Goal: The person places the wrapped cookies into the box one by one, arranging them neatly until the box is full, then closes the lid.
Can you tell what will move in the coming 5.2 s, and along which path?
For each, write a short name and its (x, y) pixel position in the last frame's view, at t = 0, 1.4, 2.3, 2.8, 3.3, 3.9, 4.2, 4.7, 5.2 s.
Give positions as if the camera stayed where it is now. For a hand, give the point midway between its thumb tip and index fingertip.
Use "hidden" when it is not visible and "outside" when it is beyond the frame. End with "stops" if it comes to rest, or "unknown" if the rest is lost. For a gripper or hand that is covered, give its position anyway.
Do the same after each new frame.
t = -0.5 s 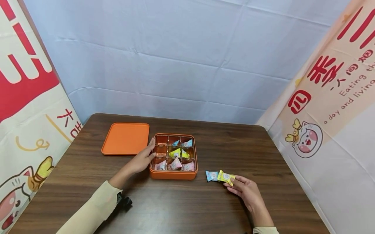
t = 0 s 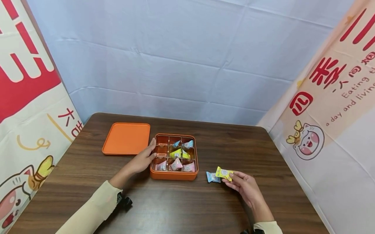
yellow wrapped cookie: (224, 174) (211, 162) (201, 159) (196, 157) (193, 154) (189, 153) (186, 152) (181, 150) (177, 149)
right hand: (233, 173) (220, 160) (211, 157) (206, 154) (202, 151) (198, 149) (195, 149) (191, 147) (187, 147)

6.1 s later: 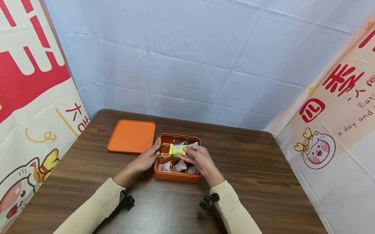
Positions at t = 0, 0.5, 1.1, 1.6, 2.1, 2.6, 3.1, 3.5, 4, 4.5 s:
yellow wrapped cookie: (178, 150) (176, 149) (175, 149) (174, 149) (171, 149) (168, 150) (168, 150) (166, 151) (169, 152) (169, 153)
right hand: (187, 148) (186, 147) (185, 147) (182, 147) (180, 147) (177, 147) (176, 148) (175, 148) (177, 148) (181, 148)

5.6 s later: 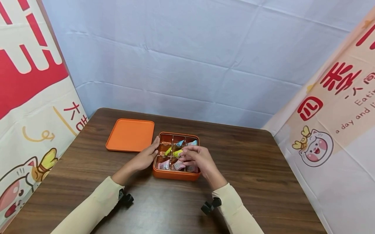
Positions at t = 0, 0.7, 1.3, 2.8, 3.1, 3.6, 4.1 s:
right hand: (187, 149) (194, 152) (200, 154) (209, 162) (210, 163) (213, 166) (218, 169)

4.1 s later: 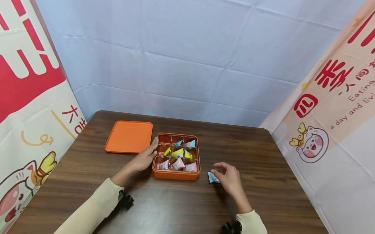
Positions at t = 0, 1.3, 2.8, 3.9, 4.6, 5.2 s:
blue wrapped cookie: (214, 177) (213, 175) (215, 174) (221, 168) (218, 165) (211, 162)
right hand: (217, 168) (221, 175) (222, 175) (229, 169) (226, 165) (219, 161)

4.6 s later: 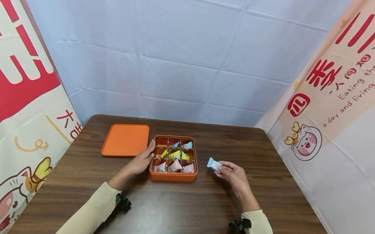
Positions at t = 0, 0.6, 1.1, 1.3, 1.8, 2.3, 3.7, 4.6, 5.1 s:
blue wrapped cookie: (214, 165) (208, 162) (202, 157) (199, 156) (197, 155) (193, 153) (183, 147) (178, 145) (174, 143)
right hand: (223, 165) (216, 162) (210, 156) (207, 155) (205, 154) (201, 151) (191, 146) (186, 144) (182, 141)

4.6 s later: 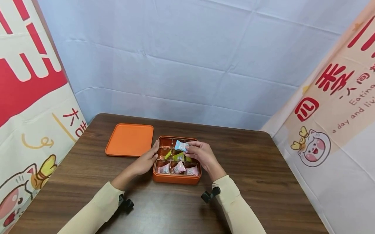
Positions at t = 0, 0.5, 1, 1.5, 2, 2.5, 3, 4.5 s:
blue wrapped cookie: (182, 146) (179, 144) (176, 142) (173, 140) (170, 141) (168, 141) (166, 142) (165, 146)
right hand: (190, 145) (187, 143) (184, 139) (181, 138) (178, 139) (175, 139) (174, 140) (169, 132)

